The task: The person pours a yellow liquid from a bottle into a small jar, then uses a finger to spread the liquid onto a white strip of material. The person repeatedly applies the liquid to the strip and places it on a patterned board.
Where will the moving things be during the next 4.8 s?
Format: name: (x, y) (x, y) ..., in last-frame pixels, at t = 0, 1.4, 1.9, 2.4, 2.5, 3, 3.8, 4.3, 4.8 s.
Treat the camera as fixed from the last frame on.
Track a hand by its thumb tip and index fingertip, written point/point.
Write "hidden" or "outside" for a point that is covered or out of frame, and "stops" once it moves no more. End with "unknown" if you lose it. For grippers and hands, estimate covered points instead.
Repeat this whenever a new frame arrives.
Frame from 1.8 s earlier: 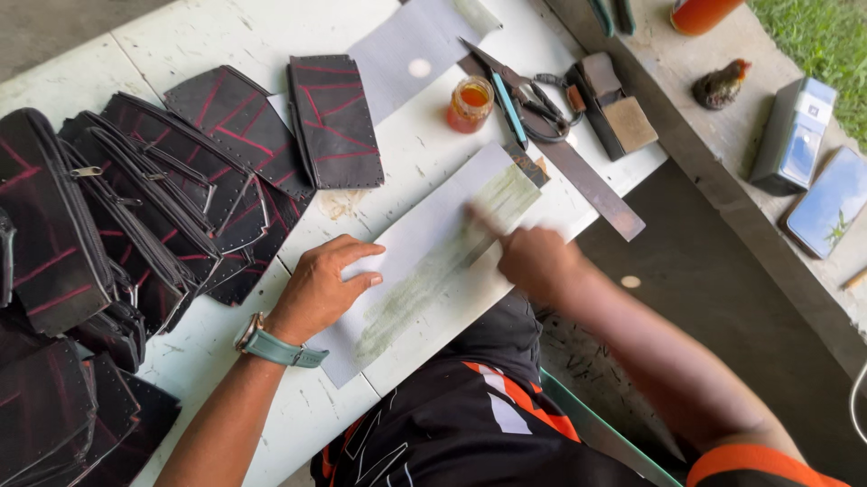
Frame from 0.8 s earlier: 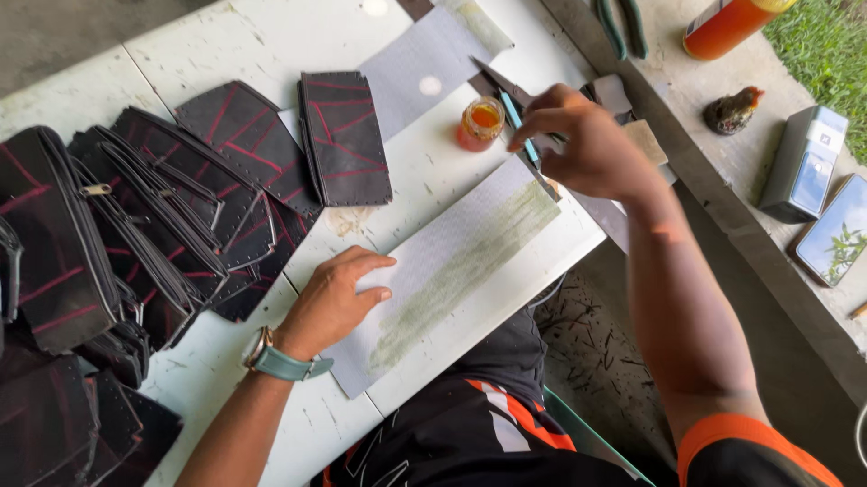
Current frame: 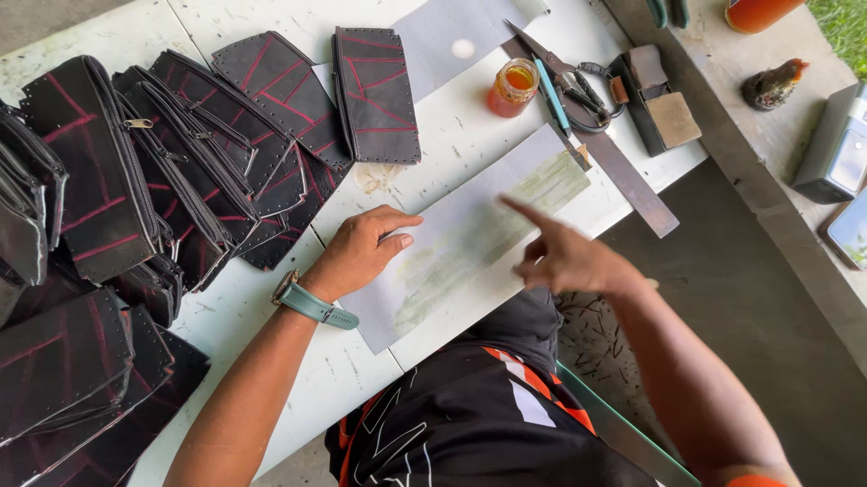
long white strip of material with glue streaks: (463, 237) (466, 233) (477, 249) (464, 242) stops
left hand: (409, 239)/(418, 221) (407, 249)/(424, 220) (415, 257)/(429, 225) (396, 258)/(404, 231) (394, 260)/(404, 231) (394, 263)/(404, 233) (384, 262)/(391, 237) (386, 267)/(394, 243) (378, 264)/(388, 244)
right hand: (499, 283)/(480, 191) (588, 202)/(569, 153) (546, 91)/(505, 81) (589, 118)/(547, 106) (629, 152)/(619, 95) (582, 225)/(563, 158) (578, 221)/(568, 158) (575, 200)/(568, 145) (451, 343)/(396, 278)

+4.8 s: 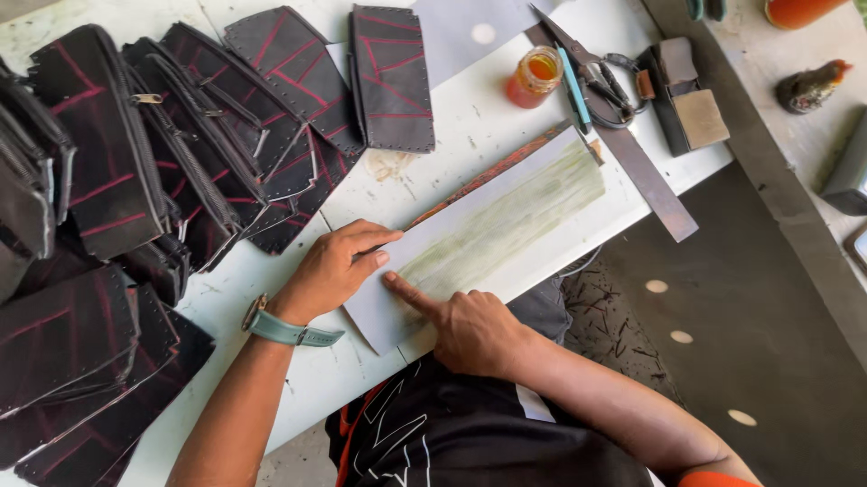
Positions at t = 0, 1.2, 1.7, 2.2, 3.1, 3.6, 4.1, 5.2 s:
left hand: (384, 256)/(395, 235) (390, 260)/(400, 233) (390, 261)/(400, 234) (394, 273)/(404, 244) stops
right hand: (454, 339)/(401, 271) (512, 282)/(464, 215) (498, 298)/(449, 260) (567, 254)/(543, 190) (578, 79)/(543, 70) (622, 215)/(598, 118) (561, 246)/(545, 158) (516, 261)/(486, 191)

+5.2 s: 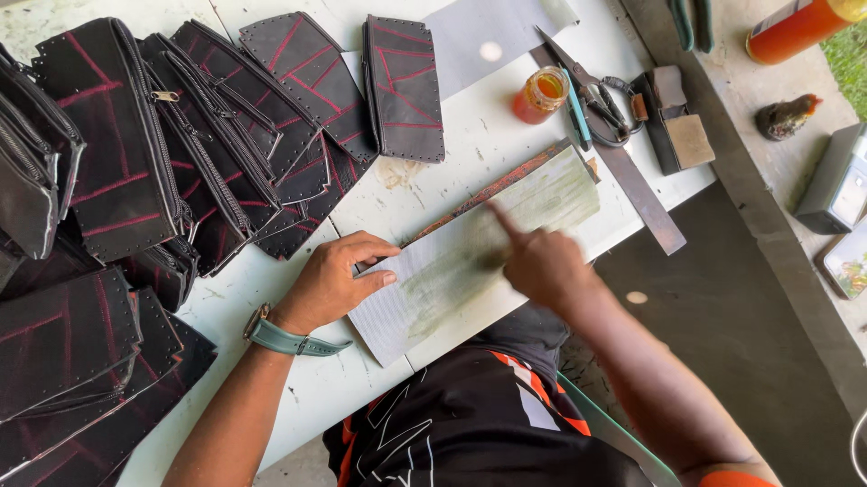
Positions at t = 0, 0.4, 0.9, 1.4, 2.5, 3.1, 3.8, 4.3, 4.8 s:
left hand: (393, 277)/(397, 251) (390, 279)/(394, 253) (387, 281)/(391, 254) (391, 280)/(395, 253) (386, 283)/(388, 257) (388, 282)/(392, 240) (387, 286)/(384, 232) (386, 291)/(382, 246) (387, 290)/(383, 247)
right hand: (513, 269)/(485, 199) (529, 258)/(501, 198) (586, 217)/(579, 159) (600, 128)/(570, 101) (568, 255)/(550, 170) (469, 323)/(439, 234) (472, 294)/(441, 228) (583, 227)/(571, 158) (570, 192)/(561, 157)

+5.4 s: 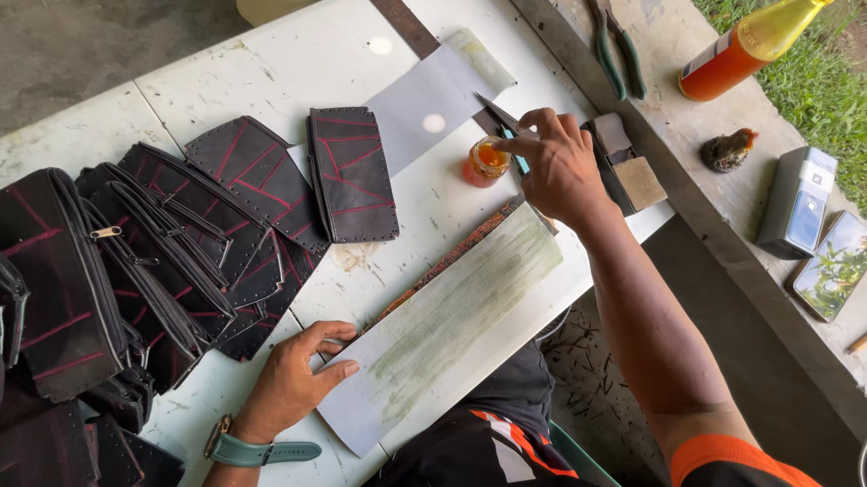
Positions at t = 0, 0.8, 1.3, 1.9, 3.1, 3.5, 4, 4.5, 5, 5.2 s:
long white strip of material with glue streaks: (439, 327) (450, 320) (445, 318) (449, 320) (449, 326) (447, 321) (548, 401) (444, 268) (373, 177) (395, 212)
left hand: (355, 368)/(351, 329) (346, 388)/(348, 350) (348, 381)/(347, 349) (348, 377)/(344, 351) (345, 380)/(348, 353) (333, 383)/(323, 372) (422, 448)/(403, 432) (369, 467)/(366, 287) (286, 137)/(289, 96) (339, 133)/(327, 105)
right hand: (540, 169)/(495, 151) (494, 362)/(459, 271) (436, 404)/(386, 319) (459, 397)/(398, 335) (545, 273)/(528, 217) (539, 296)/(513, 240) (465, 424)/(415, 305) unknown

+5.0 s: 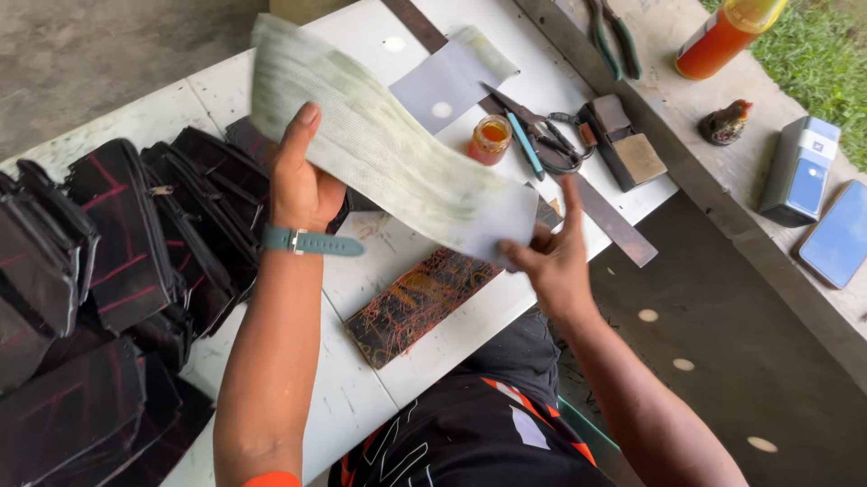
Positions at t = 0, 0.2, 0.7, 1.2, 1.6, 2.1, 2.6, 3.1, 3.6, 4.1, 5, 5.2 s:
long white strip of material with glue streaks: (386, 160) (408, 197) (421, 191) (413, 186) (413, 191) (412, 187) (413, 187) (413, 187) (410, 188) (411, 189) (418, 189) (411, 187)
left hand: (316, 123)/(320, 96) (359, 128)/(352, 108) (384, 128)/(368, 114) (377, 139)/(342, 118) (411, 269)/(399, 240) (445, 297)/(458, 271) (446, 294)/(453, 270) (448, 294)/(452, 273) (448, 297)/(452, 276) (448, 298)/(454, 276) (481, 303)/(473, 310) (486, 297)/(472, 308)
right hand: (508, 246)/(570, 182) (524, 231)/(556, 169) (528, 149)/(497, 143) (534, 147)/(495, 141) (555, 167)/(508, 159) (551, 310)/(525, 239) (524, 352)/(485, 280) (532, 319)/(494, 259) (557, 267)/(525, 228) (534, 301)/(501, 234) (548, 158)/(512, 154) (559, 160)/(516, 152)

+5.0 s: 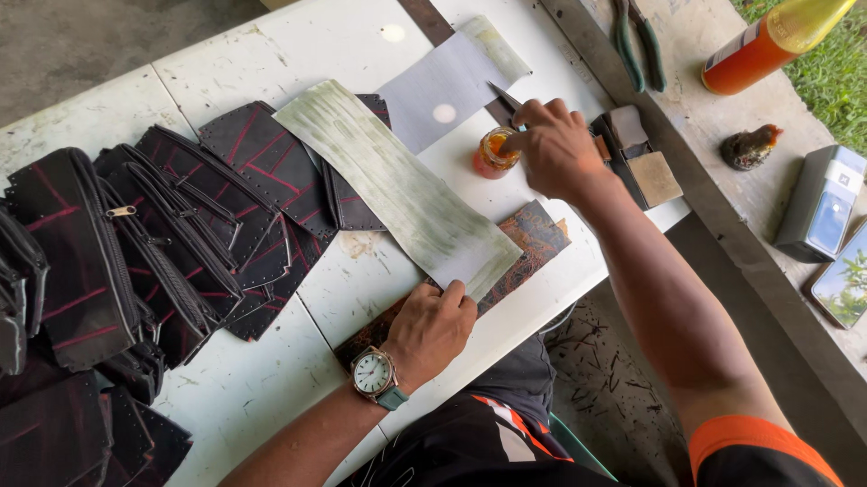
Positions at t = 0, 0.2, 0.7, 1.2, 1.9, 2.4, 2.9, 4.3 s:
long white strip of material with glue streaks: (398, 189) (391, 187) (390, 197) (396, 200) (398, 198) (396, 194) (393, 195) (460, 282)
left hand: (465, 315)/(457, 322) (470, 308)/(455, 320) (459, 325)/(448, 324) (427, 321)/(403, 260) (419, 261)/(385, 214) (412, 254)/(383, 217) (406, 252)/(382, 216) (463, 327)/(441, 265)
right hand: (544, 156)/(505, 149) (556, 161)/(509, 149) (553, 291)/(530, 212) (493, 356)/(470, 275) (493, 334)/(441, 284) (499, 320)/(453, 298) (504, 316)/(457, 283) (547, 175)/(546, 141)

